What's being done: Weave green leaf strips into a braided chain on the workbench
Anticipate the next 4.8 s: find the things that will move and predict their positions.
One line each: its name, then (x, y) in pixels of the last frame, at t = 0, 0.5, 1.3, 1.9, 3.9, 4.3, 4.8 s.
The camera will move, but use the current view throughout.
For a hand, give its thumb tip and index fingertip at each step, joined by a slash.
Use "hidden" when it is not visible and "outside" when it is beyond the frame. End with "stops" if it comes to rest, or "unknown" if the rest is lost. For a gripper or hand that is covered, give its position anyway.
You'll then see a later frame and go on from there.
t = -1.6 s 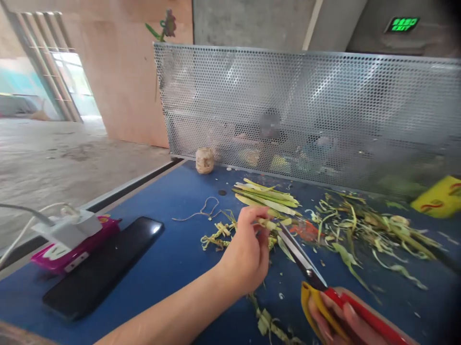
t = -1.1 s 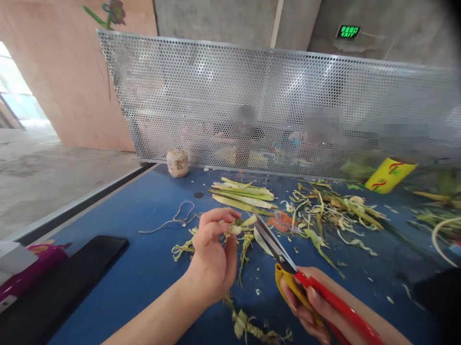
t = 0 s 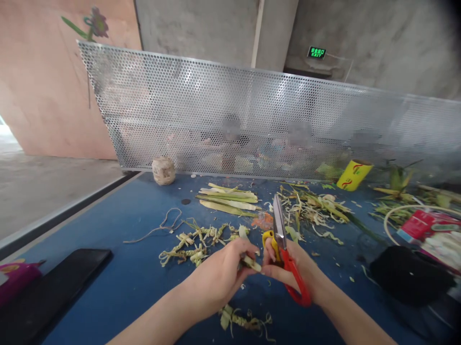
scissors with red and yellow handles: (283, 249) (294, 246) (279, 256) (275, 264) (280, 243) (273, 241) (313, 299)
short braided green leaf piece: (251, 263) (252, 257) (217, 222) (226, 223) (226, 221) (217, 218) (234, 228)
left hand: (248, 267)/(255, 257) (250, 261)/(247, 246) (220, 225)/(200, 196) (226, 226)/(208, 197) (225, 226)/(201, 194) (226, 221)/(200, 192) (233, 231)/(219, 203)
right hand: (259, 275)/(275, 261) (265, 265)/(281, 256) (262, 271)/(268, 261) (261, 280)/(266, 268) (267, 243)/(273, 245) (273, 243)/(276, 234) (244, 232)/(242, 222)

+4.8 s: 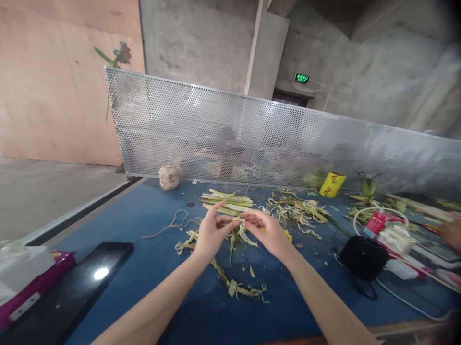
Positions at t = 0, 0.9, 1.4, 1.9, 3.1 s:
left hand: (238, 221)/(226, 202) (238, 227)/(229, 203) (239, 226)/(228, 200) (241, 225)/(232, 210) (234, 218)/(217, 203)
right hand: (246, 222)/(244, 217) (243, 228)/(240, 225) (245, 225)/(242, 227) (243, 226)/(241, 225) (240, 229)/(236, 228)

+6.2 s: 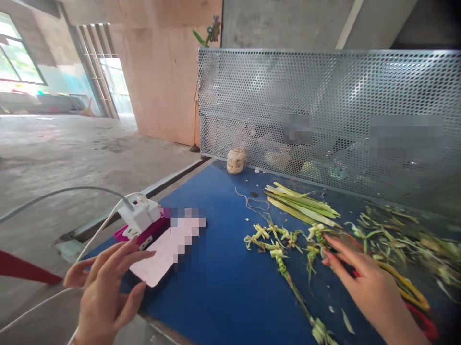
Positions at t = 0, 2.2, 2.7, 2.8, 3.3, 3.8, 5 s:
short braided green leaf piece: (320, 235) (352, 227) (342, 232) (340, 233) (337, 234) (328, 244) (325, 245)
right hand: (329, 259)/(324, 239) (361, 248)/(353, 231) (353, 252)/(340, 235) (351, 252)/(339, 235) (347, 251)/(336, 233) (342, 264)/(327, 240) (341, 256)/(327, 245)

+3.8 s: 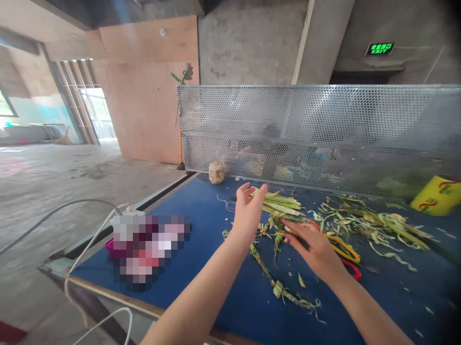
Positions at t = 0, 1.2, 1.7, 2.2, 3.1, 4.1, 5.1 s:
left hand: (264, 184)/(251, 182) (275, 228)/(276, 217) (272, 219)/(266, 207) (273, 226)/(268, 208) (266, 237)/(275, 217) (274, 236)/(269, 197) (280, 243)/(269, 197)
right hand: (288, 236)/(279, 222) (289, 231)/(282, 226) (284, 236)/(276, 226) (288, 233)/(277, 221) (282, 238)/(277, 233) (288, 235)/(284, 231) (288, 236)/(282, 231)

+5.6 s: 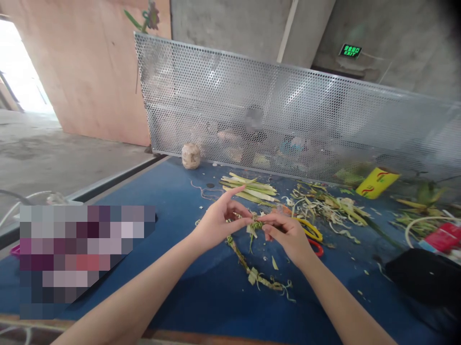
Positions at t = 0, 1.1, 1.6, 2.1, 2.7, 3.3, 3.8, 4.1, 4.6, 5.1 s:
left hand: (253, 221)/(245, 189) (248, 221)/(241, 186) (247, 220)/(240, 185) (248, 222)/(244, 188) (246, 218)/(243, 201) (250, 219)/(240, 195) (249, 216)/(239, 203) (251, 228)/(242, 201) (249, 226)/(247, 199) (249, 213)/(241, 197)

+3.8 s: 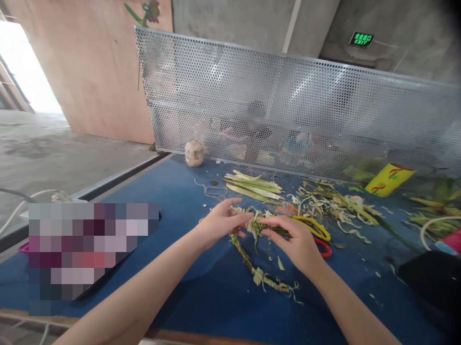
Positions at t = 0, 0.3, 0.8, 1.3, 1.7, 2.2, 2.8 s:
left hand: (254, 215)/(244, 201) (256, 227)/(247, 199) (253, 225)/(251, 197) (254, 212)/(246, 195) (258, 225)/(245, 201) (256, 221)/(243, 195) (256, 222)/(243, 196)

